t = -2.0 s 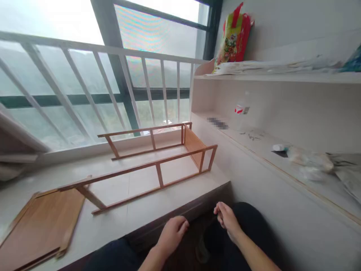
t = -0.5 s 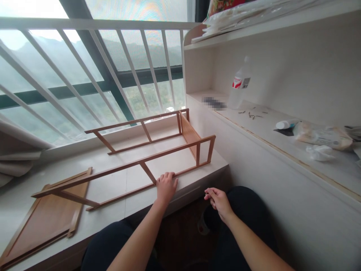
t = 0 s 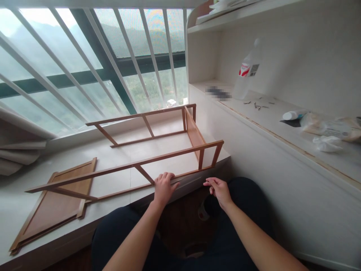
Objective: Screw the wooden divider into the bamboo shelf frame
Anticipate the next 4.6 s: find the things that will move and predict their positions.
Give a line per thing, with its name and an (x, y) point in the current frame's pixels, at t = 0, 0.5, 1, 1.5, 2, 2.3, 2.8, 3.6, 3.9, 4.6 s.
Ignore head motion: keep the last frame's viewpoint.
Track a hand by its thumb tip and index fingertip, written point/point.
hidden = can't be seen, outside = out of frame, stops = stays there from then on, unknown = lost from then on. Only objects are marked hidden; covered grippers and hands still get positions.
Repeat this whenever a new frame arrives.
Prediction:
left hand: (177, 182)/(175, 178) (175, 183)/(175, 181) (176, 181)/(175, 181) (176, 181)/(175, 180) (176, 181)/(175, 180) (176, 180)/(175, 180) (176, 180)/(176, 179) (177, 181)/(177, 175) (178, 181)/(177, 176) (186, 191)/(187, 186)

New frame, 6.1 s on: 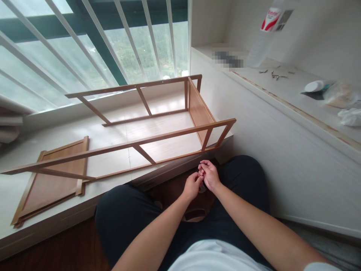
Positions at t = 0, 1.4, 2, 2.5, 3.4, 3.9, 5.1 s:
small screwdriver: (201, 172) (210, 159) stops
left hand: (204, 177)/(203, 181) (199, 180)/(198, 179) (202, 182)/(200, 184) (223, 269)/(220, 264) (193, 200)/(193, 200) stops
right hand: (201, 164)/(203, 163) (210, 159)/(211, 167) (209, 159)/(210, 167) (209, 160)/(209, 167) (208, 158)/(207, 165) (208, 158)/(208, 164) (208, 160)/(209, 168)

